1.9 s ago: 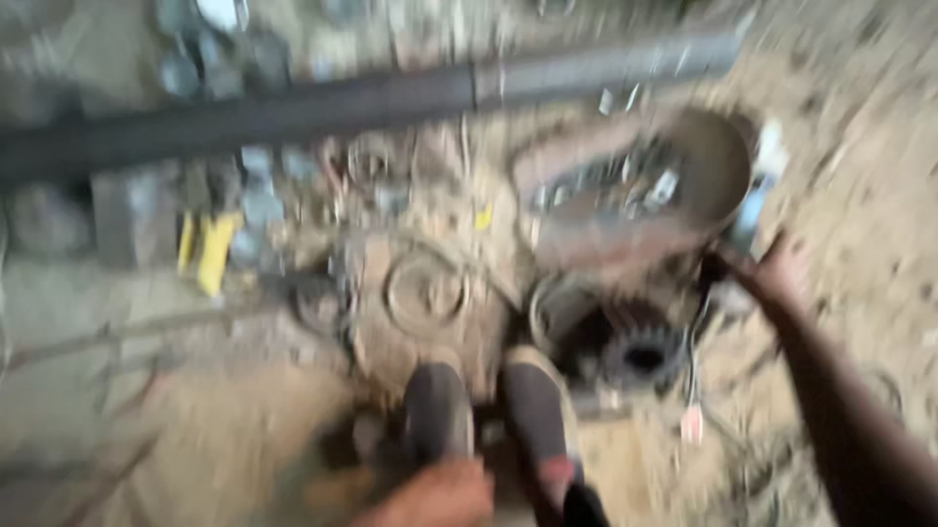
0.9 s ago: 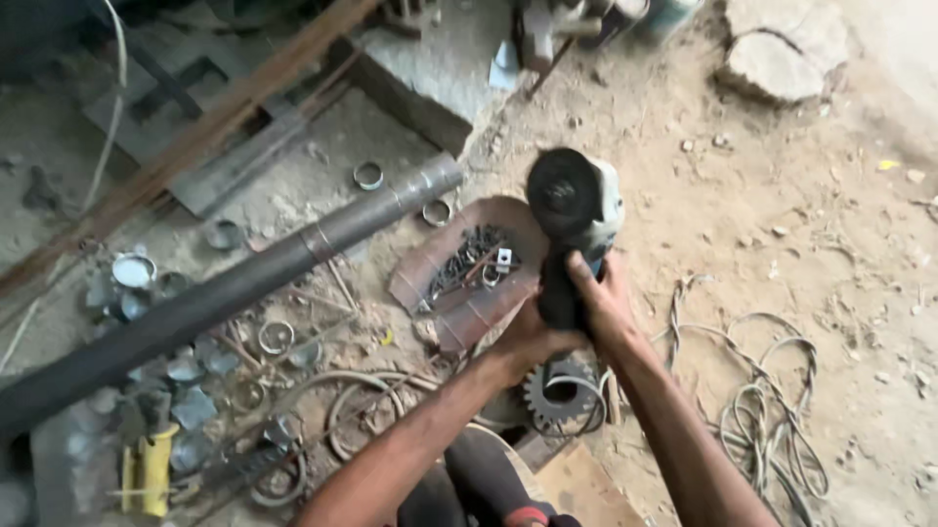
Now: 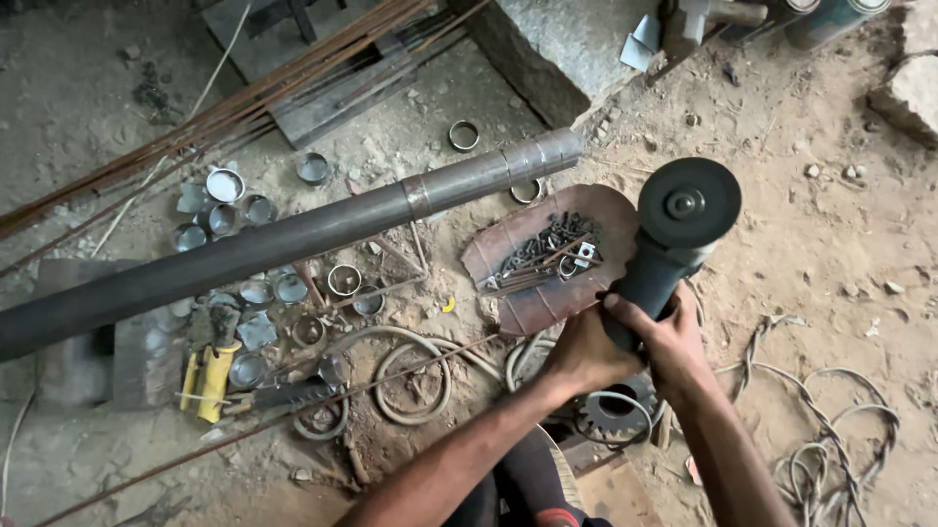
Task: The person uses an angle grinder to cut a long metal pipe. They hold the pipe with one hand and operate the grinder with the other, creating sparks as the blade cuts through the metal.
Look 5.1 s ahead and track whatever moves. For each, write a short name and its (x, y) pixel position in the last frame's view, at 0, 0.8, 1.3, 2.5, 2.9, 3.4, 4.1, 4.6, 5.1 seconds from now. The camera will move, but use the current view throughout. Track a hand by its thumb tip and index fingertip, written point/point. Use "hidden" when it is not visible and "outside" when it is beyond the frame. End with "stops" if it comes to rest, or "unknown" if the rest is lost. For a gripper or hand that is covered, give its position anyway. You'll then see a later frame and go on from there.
angle grinder: (667, 246) (634, 198) (629, 197) (647, 186) (649, 180) stops
left hand: (647, 357)/(625, 308) (264, 281)/(241, 218) (263, 280)/(246, 260) (284, 276)/(267, 236) (287, 269)/(272, 227) (290, 263)/(268, 222) (282, 264)/(269, 227) (283, 263)/(264, 225) (289, 252)/(263, 215)
right hand: (613, 300)/(636, 272) (610, 244)/(636, 212) (614, 245)/(647, 213) (624, 244)/(652, 214) stops

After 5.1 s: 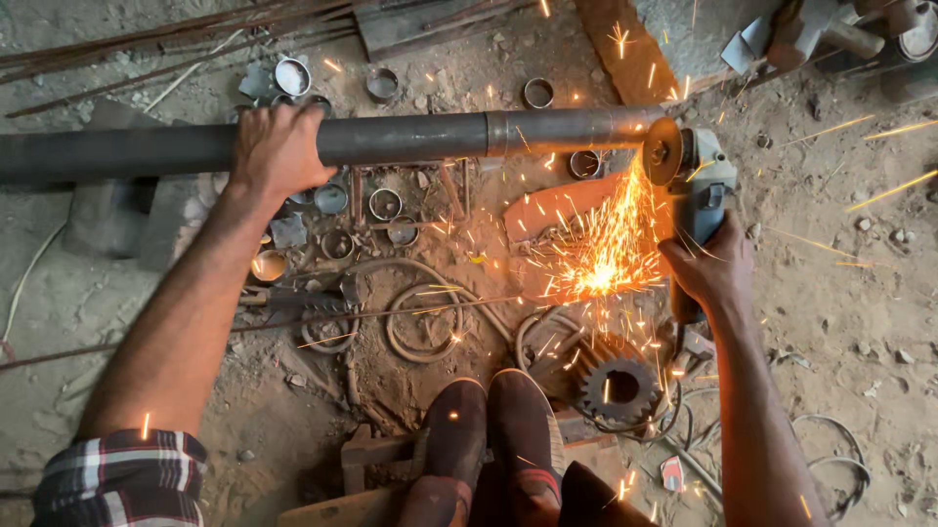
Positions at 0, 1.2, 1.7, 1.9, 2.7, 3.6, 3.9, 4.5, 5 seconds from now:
angle grinder: (696, 195) (723, 215) (708, 197) stops
left hand: (332, 166)/(317, 121) (310, 181)/(309, 121) (315, 182)/(314, 123) (316, 180)/(313, 127) (320, 175)/(317, 126) stops
right hand: (666, 246)/(702, 221) (689, 255)/(738, 228) (680, 242)/(730, 212) (673, 242)/(724, 210) (673, 239)/(729, 206) (675, 244)/(729, 208) (673, 245)/(722, 216) (673, 241)/(727, 207) (674, 240)/(722, 207)

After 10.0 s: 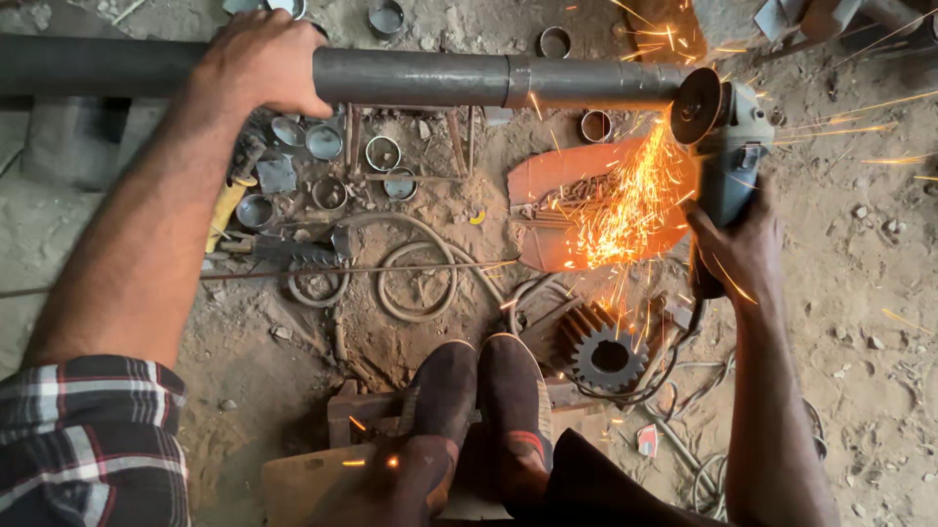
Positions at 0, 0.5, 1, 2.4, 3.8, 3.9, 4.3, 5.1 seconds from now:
angle grinder: (727, 158) (718, 165) (720, 163) (713, 169) (714, 170) (712, 170) (714, 169) (720, 164)
right hand: (687, 209)/(737, 182) (681, 213)/(725, 190) (684, 214)/(727, 186) (679, 219)/(717, 195) (679, 223)/(722, 195) (680, 220)/(725, 194) (679, 220)/(722, 199) (684, 217)/(724, 191)

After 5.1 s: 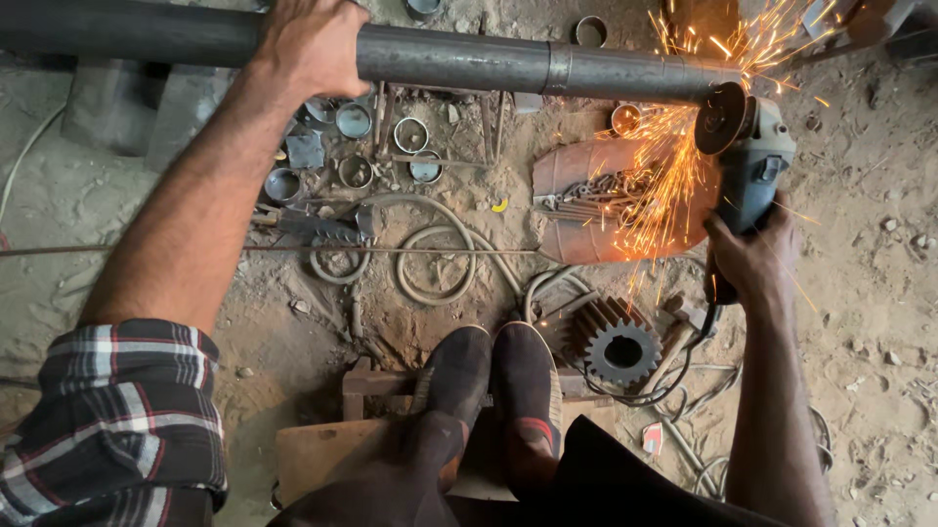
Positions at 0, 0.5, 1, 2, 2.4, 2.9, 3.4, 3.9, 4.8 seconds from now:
angle grinder: (749, 167) (752, 163) (748, 163) (753, 159) (749, 164) (769, 148) stops
right hand: (708, 218)/(750, 194) (709, 218)/(756, 195) (706, 217)/(752, 198) (713, 214)/(764, 187) (705, 216)/(755, 196) (723, 205)/(771, 180) (721, 206)/(771, 176) (728, 199)/(774, 178) (729, 204)/(785, 172)

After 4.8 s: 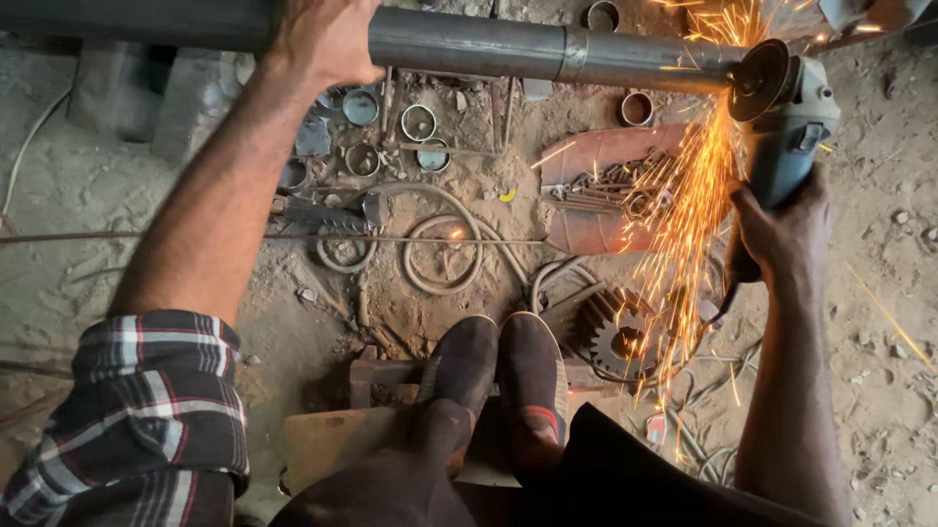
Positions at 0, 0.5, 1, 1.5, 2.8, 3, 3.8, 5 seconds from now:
angle grinder: (783, 135) (775, 141) (753, 176) (772, 166) (766, 155) (765, 153) (760, 161) (737, 167)
right hand: (738, 195)/(797, 162) (729, 198)/(783, 170) (716, 224)/(759, 204) (728, 218)/(781, 195) (717, 206)/(771, 182) (716, 205)/(769, 182) (715, 212)/(780, 180) (690, 214)/(733, 198)

